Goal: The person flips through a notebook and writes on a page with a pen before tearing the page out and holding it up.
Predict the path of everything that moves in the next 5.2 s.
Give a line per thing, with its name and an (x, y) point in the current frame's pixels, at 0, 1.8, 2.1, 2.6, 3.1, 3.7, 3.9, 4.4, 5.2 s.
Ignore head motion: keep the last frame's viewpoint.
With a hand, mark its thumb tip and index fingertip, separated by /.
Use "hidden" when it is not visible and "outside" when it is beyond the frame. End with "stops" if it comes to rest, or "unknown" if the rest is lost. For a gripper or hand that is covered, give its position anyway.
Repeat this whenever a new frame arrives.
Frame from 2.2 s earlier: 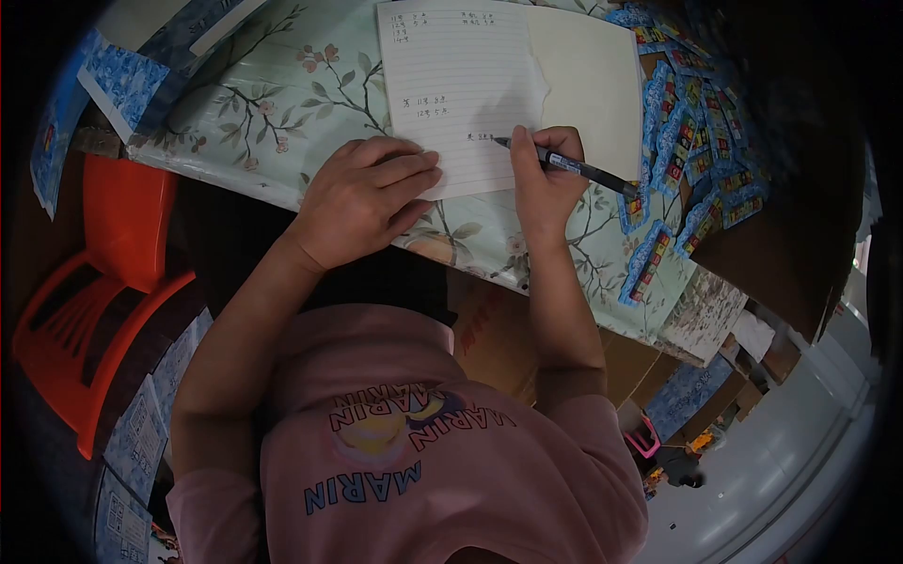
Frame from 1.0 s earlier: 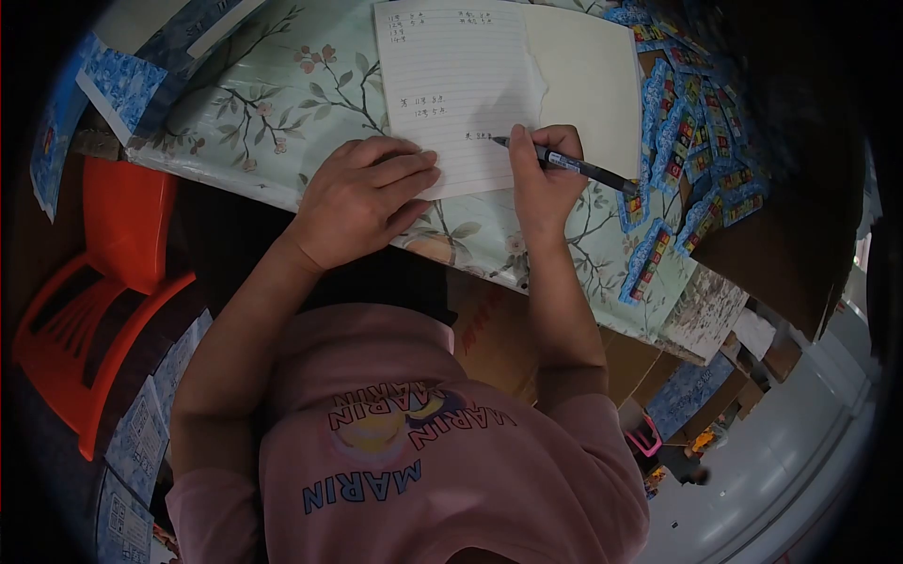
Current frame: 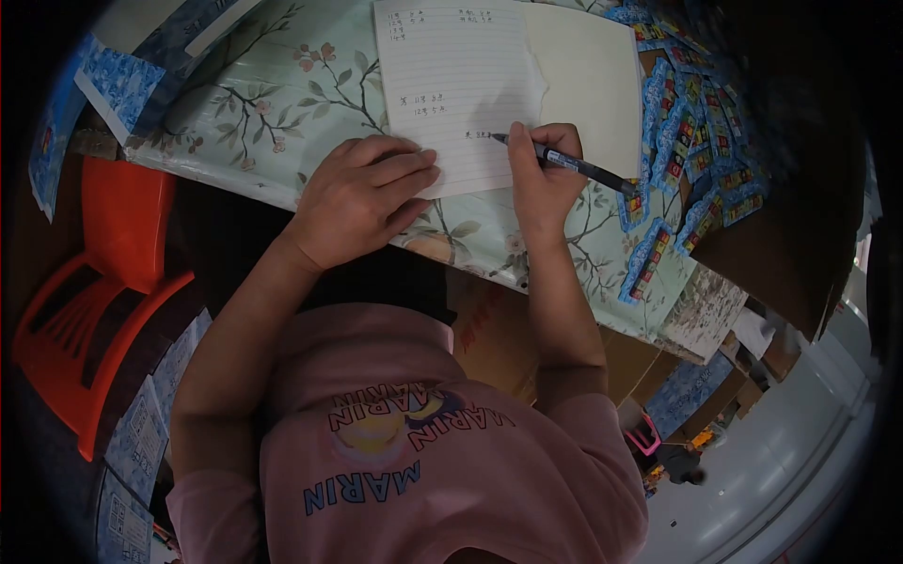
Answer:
black pen: (562, 161) (573, 169) (545, 182) (531, 192) (554, 185) (568, 172) (555, 172) (567, 149) (554, 146)
right hand: (511, 127)/(530, 143) (532, 133)/(550, 128) (497, 149)/(516, 142) (494, 148)/(515, 136) (520, 138)/(536, 132) (530, 130)/(549, 122) (499, 141)/(515, 132) (523, 120)/(529, 117) (496, 116)/(515, 130)

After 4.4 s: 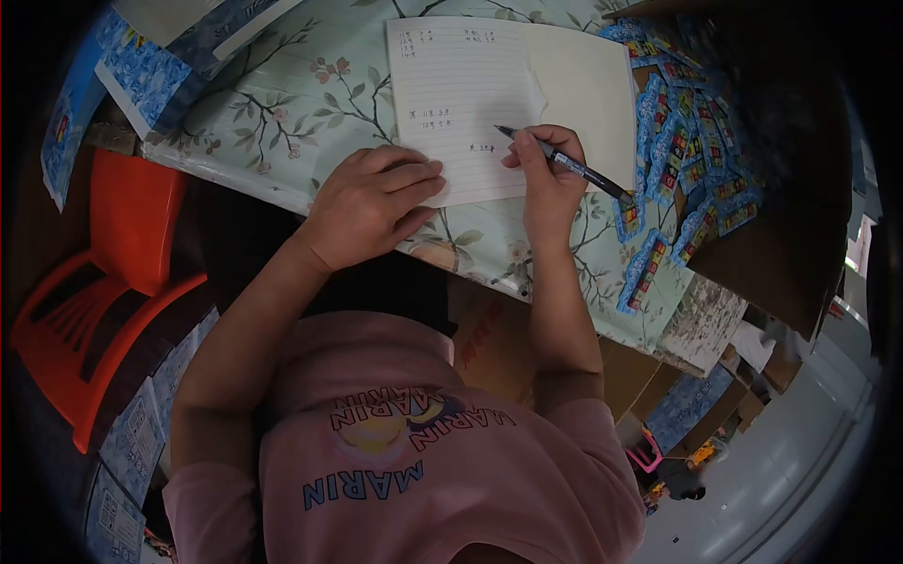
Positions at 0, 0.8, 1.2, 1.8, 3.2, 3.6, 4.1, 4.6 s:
black pen: (564, 161) (552, 158) (547, 157) (556, 158) (591, 159) (566, 163) stops
right hand: (523, 133)/(529, 131) (498, 130)/(516, 144) (492, 130)/(509, 145) (503, 131)/(520, 146) (547, 129)/(560, 147) (515, 138)/(531, 151) stops

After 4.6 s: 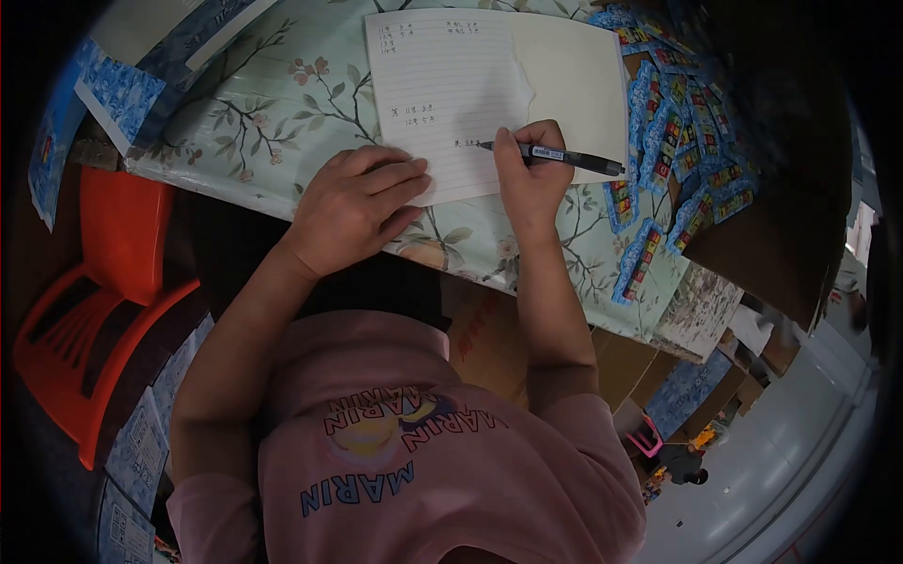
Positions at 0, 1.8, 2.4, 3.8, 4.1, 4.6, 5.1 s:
black pen: (552, 154) (567, 155) (564, 154) (568, 157) stops
right hand: (498, 132)/(514, 145) (514, 127)/(530, 142) (511, 126)/(528, 142) (520, 127)/(535, 143) stops

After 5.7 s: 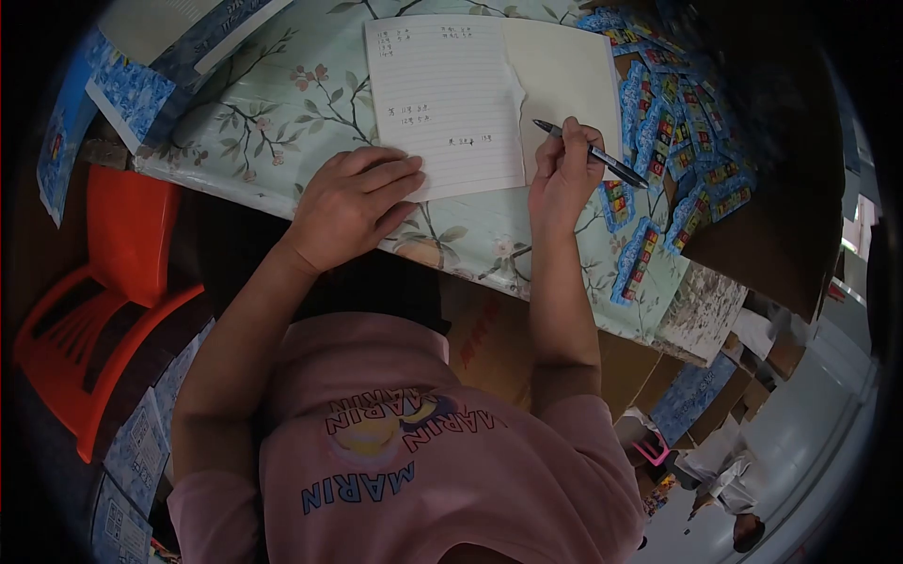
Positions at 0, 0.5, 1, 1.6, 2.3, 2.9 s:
black pen: (591, 151) (609, 161) (619, 162) (618, 159) (551, 138) (614, 151)
left hand: (403, 205)/(417, 180) (408, 204)/(411, 174) (392, 186)/(398, 170) (403, 204)/(405, 176) (371, 147)/(355, 111) (372, 146)/(377, 134)
right hand: (569, 122)/(572, 140) (607, 131)/(603, 110) (624, 140)/(612, 116) (616, 135)/(609, 116) (536, 119)/(560, 100) (606, 135)/(632, 127)

